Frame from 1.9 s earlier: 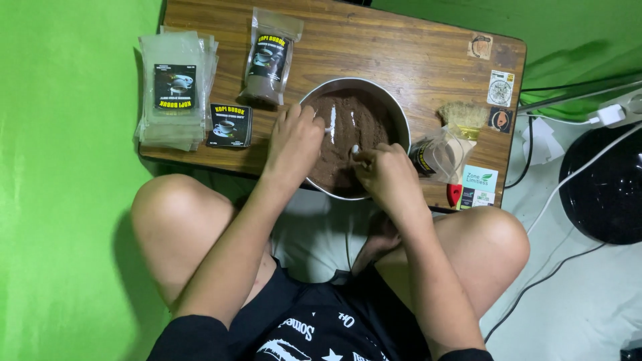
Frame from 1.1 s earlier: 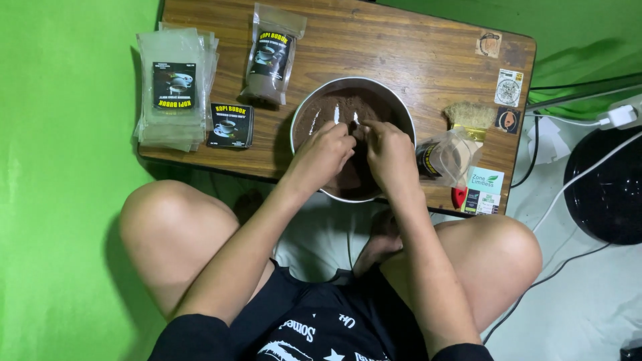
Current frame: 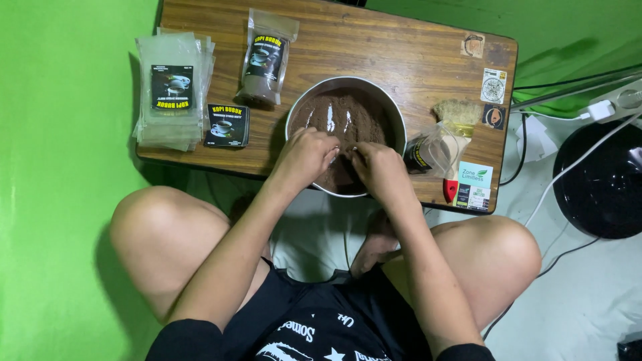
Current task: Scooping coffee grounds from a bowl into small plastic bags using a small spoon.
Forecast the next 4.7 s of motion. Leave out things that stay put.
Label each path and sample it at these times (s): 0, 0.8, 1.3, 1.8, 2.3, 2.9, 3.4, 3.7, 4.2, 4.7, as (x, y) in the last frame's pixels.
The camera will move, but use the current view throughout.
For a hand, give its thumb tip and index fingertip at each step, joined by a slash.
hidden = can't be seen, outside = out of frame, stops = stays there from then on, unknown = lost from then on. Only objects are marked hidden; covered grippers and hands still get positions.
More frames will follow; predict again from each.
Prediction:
white plastic spoon: (334, 152) (339, 182) (334, 150) hidden hidden (315, 152) (323, 146) (339, 170) (343, 170) (335, 156)
white plastic spoon: hidden hidden hidden hidden hidden hidden hidden hidden (356, 179) (353, 166)
left hand: (336, 148)/(331, 155) (340, 173)/(338, 176) (335, 136)/(327, 139) (330, 107)/(325, 108) (318, 150)/(310, 158) (315, 149)/(312, 151) (320, 144)/(321, 142) (333, 162)/(333, 167) (337, 160)/(341, 163) (326, 148)/(335, 150)
right hand: (356, 159)/(356, 155) (357, 176)/(365, 180) (353, 154)/(350, 149) (355, 125)/(353, 119) (364, 159)/(364, 155) (360, 169)/(360, 165) (362, 165)/(359, 160) (364, 179)/(364, 176) (363, 185)/(360, 179) (359, 172)/(355, 166)

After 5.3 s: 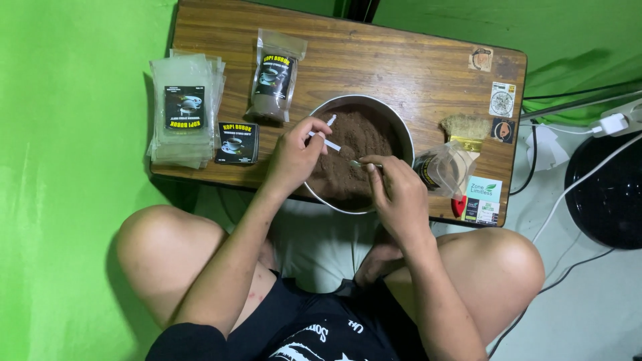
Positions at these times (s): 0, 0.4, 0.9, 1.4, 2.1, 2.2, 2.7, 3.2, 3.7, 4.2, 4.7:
white plastic spoon: (332, 145) (329, 146) (325, 147) (326, 157) (338, 148) (342, 149) (380, 154) (351, 144) (335, 159) (330, 168) (330, 171)
white plastic spoon: (360, 163) (346, 156) (358, 158) (360, 185) (362, 201) stops
open clear coffee pouch with black label: (441, 170) (441, 170) (441, 170) (441, 170) (441, 170) (433, 167) (395, 168) (440, 175) (439, 165) (433, 162) (432, 167)
left hand: (320, 138)/(331, 135) (318, 139)/(330, 137) (311, 139)/(323, 137) (314, 148)/(324, 148) (326, 141)/(338, 138) (329, 140)/(342, 136) (368, 145)/(381, 140) (334, 137)/(344, 129) (326, 147)/(341, 140) (322, 158)/(336, 153) (323, 162)/(335, 157)
right hand: (373, 164)/(363, 162) (362, 157)/(352, 154) (373, 163)/(363, 156) (370, 195)/(365, 186) (420, 181)/(509, 142) (399, 177)/(479, 121) (373, 172)/(388, 141) (414, 174)/(458, 142) (410, 163)/(464, 124) (403, 164)/(457, 124) (401, 170)/(451, 127)

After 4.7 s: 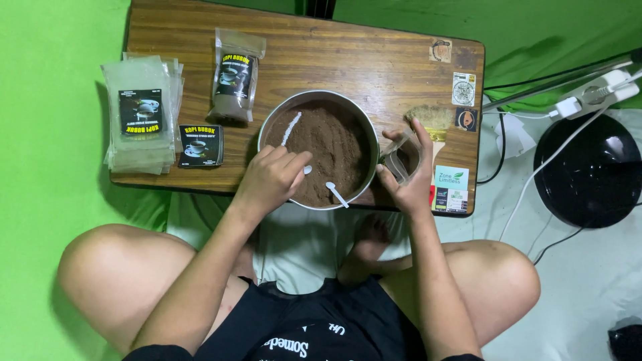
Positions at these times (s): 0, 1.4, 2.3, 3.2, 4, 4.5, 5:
white plastic spoon: (306, 169) (324, 139) (304, 134) (318, 136) (305, 153) (292, 145) (310, 131)
open clear coffee pouch with black label: (402, 158) (368, 164) (388, 160) (366, 165) (400, 150) (405, 159) (386, 162)
left hand: (298, 161)/(310, 156) (313, 133)/(327, 129) (293, 131)/(300, 131) (306, 130)/(318, 127) (291, 146)/(302, 143) (281, 144)/(289, 140) (300, 129)/(309, 126)
right hand: (375, 164)/(418, 120) (347, 179)/(362, 139) (364, 169)/(385, 134) (351, 177)/(362, 138) (375, 156)/(413, 119) (380, 159)/(412, 124) (361, 172)/(381, 133)

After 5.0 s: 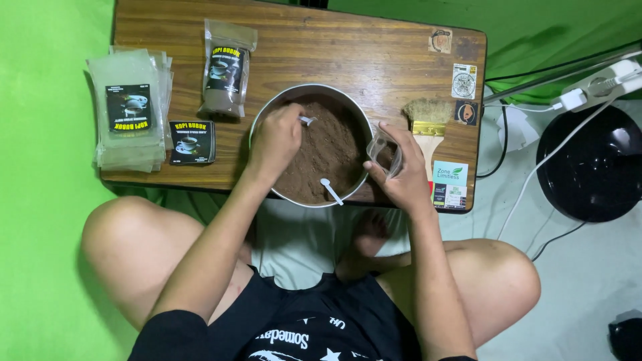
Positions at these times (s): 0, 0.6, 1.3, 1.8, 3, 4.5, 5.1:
white plastic spoon: (305, 120) (331, 140) (369, 148) (310, 125) (286, 155) (308, 113) hidden
white plastic spoon: (331, 191) (331, 191) (331, 191) (331, 191) (331, 191) (316, 113) hidden
open clear coffee pouch with black label: (384, 153) (386, 154) (371, 159) (409, 146) (405, 151) stops
left hand: (294, 119)/(304, 115) (319, 137)/(332, 137) (355, 150)/(370, 149) (287, 121)/(305, 121) (279, 148)/(286, 150) (312, 129)/(308, 128) (300, 169)/(302, 167)
right hand: (359, 163)/(379, 123) (360, 167)/(379, 128) (351, 164)/(370, 121) (383, 146)/(427, 108) (405, 159)/(496, 121) (325, 138)/(318, 126) (334, 166)/(332, 162)

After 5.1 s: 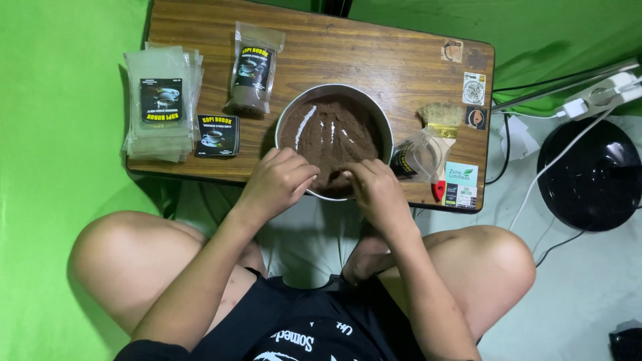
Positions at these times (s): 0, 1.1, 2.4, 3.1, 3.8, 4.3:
left hand: (313, 175)/(315, 173) (318, 131)/(321, 128) (312, 151)/(317, 151) (315, 136)/(319, 133) (323, 142)/(325, 142) (327, 168)/(328, 172)
right hand: (345, 173)/(343, 170) (342, 139)/(337, 131) (351, 156)/(345, 148) (337, 154)/(336, 146) (339, 154)/(337, 145) (351, 192)/(347, 179)

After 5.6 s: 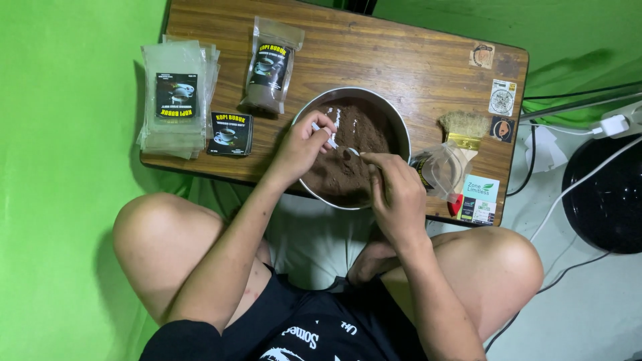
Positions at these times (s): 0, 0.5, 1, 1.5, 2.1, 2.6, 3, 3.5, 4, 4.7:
white plastic spoon: (355, 152) (351, 152) (345, 158) (350, 160) (351, 165) (352, 164) (357, 159) (354, 165) (353, 163) (361, 165)
right hand: (376, 165)/(363, 155) (368, 164)/(357, 156) (357, 169)/(349, 162) (365, 170)/(356, 163) (368, 171)/(360, 166) (368, 172)/(360, 165) (373, 170)/(363, 162) (372, 173)/(362, 167) (372, 174)/(362, 165) (378, 177)/(368, 169)

